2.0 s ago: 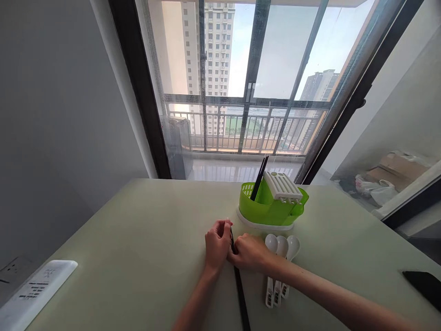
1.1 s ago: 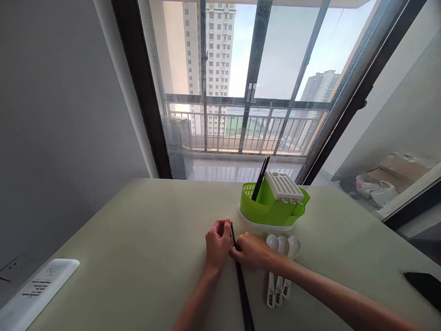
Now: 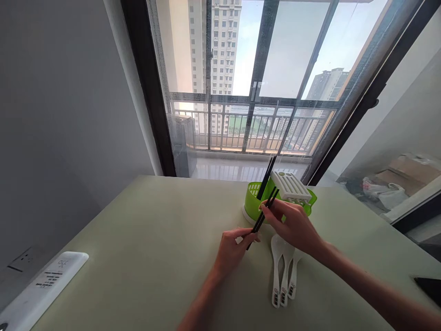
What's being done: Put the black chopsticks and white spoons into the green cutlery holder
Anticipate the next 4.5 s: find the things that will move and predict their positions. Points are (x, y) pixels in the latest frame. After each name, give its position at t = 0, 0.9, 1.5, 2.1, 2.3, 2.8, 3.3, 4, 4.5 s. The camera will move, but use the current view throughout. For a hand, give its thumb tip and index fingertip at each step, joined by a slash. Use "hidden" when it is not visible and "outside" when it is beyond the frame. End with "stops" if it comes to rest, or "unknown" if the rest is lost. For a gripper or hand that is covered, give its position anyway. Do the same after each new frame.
pair of black chopsticks: (263, 217) (264, 219) (264, 197) (264, 180) (264, 180) (265, 179) hidden hidden hidden
white plastic spoon: (294, 268) (294, 268) (294, 268) (294, 268) (294, 268) (294, 268) (296, 263) (320, 239) (294, 179)
right hand: (263, 208)/(267, 216) (275, 200)/(275, 208) unknown

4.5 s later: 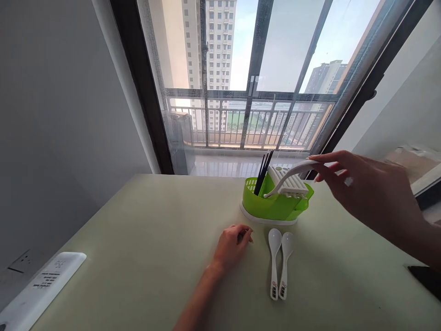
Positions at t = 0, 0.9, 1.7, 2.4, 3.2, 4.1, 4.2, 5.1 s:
white plastic spoon: (289, 174) (270, 194) stops
white plastic spoon: (285, 261) (285, 261) (285, 261) (285, 261) (272, 168) (258, 191) stops
white plastic spoon: (274, 259) (274, 259) (274, 259) (274, 259) (274, 259) (274, 259) (274, 259) (266, 254)
right hand: (315, 169)/(315, 163) (277, 195)/(275, 194) (295, 238)/(285, 225) (293, 234)/(291, 242) (294, 164)/(291, 158) (264, 192)/(263, 192) (263, 194)/(261, 192) (267, 276)/(269, 285)

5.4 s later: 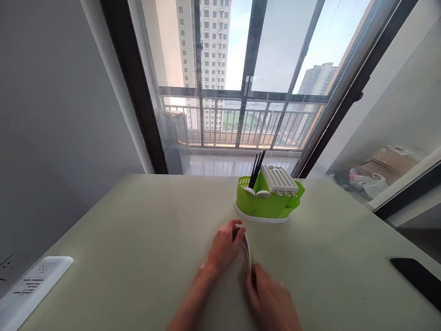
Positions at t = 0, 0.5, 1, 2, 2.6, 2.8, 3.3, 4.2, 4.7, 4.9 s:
white plastic spoon: (247, 250) (249, 252) (260, 245) (259, 249) (258, 247) (258, 249) (257, 248) (267, 262) (267, 230) (251, 177)
left hand: (244, 228)/(245, 226) (254, 240)/(243, 250) (228, 213)/(237, 220) (231, 219)/(230, 220) (256, 245)/(252, 242) (267, 250)/(262, 247) (271, 251)/(270, 247) (252, 254)/(256, 239) (216, 218)/(229, 209) (209, 178)/(214, 168)
right hand: (249, 272)/(250, 283) (245, 279)/(247, 286) (262, 268)/(256, 280) (261, 270)/(254, 278) (261, 272)/(254, 282) (257, 277)/(252, 282) (255, 280)/(252, 283) (263, 284)/(253, 282) (270, 278)/(267, 262) (269, 280)/(262, 268)

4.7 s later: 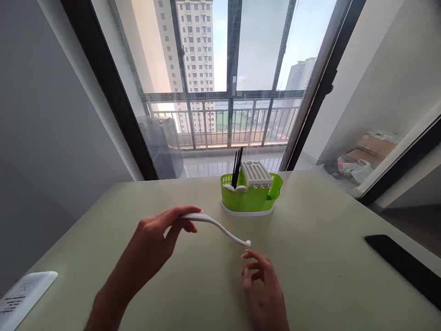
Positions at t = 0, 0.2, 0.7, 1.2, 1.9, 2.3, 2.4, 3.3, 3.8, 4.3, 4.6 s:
white plastic spoon: (217, 224) (204, 178) (221, 180) (224, 182) (274, 167) stops
left hand: (187, 219)/(201, 210) (177, 182)/(184, 172) (208, 180)/(222, 176) (217, 190)/(225, 179) (193, 216)/(191, 209) (192, 218)/(190, 212) (191, 217)/(189, 213) (188, 209)/(191, 206) stops
right hand: (248, 271)/(246, 256) (247, 273)/(242, 262) (246, 277)/(239, 270) (244, 278)/(238, 271) (268, 215)/(268, 198) (267, 210)/(269, 196) (269, 210)/(271, 195) (302, 200)/(310, 188) (306, 198)/(315, 185) (305, 202)/(317, 187) (274, 215)/(274, 203)

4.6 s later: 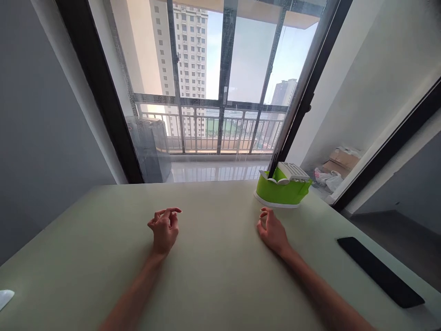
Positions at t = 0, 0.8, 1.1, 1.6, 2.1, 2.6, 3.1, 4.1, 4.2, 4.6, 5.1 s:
left hand: (176, 215)/(182, 214) (177, 216)/(184, 216) (178, 216)/(185, 217) (178, 217)/(185, 218) (183, 220)/(187, 219) (180, 221)/(183, 220) (178, 215)/(182, 212) (181, 219)/(188, 220) (181, 219)/(189, 219) (182, 219)/(189, 218) (181, 217)/(189, 215)
right hand: (262, 221)/(262, 210) (243, 220)/(241, 216) stops

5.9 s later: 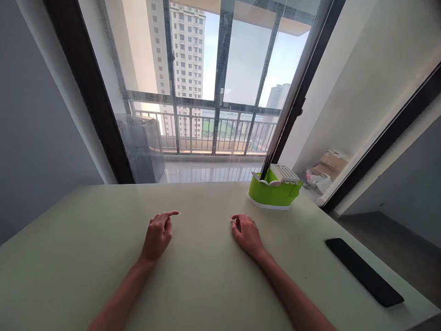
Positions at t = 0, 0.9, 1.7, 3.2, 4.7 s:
green cutlery holder: (275, 190) (275, 190) (271, 192) (223, 201) (212, 212)
left hand: (170, 219)/(179, 215) (167, 225)/(173, 216) (168, 228)/(174, 221) (170, 222)/(174, 220) (162, 231)/(171, 223)
right hand: (235, 224)/(232, 220) (277, 207)/(286, 199) (279, 210)/(285, 201) (235, 222)/(237, 210) (227, 234)/(227, 219)

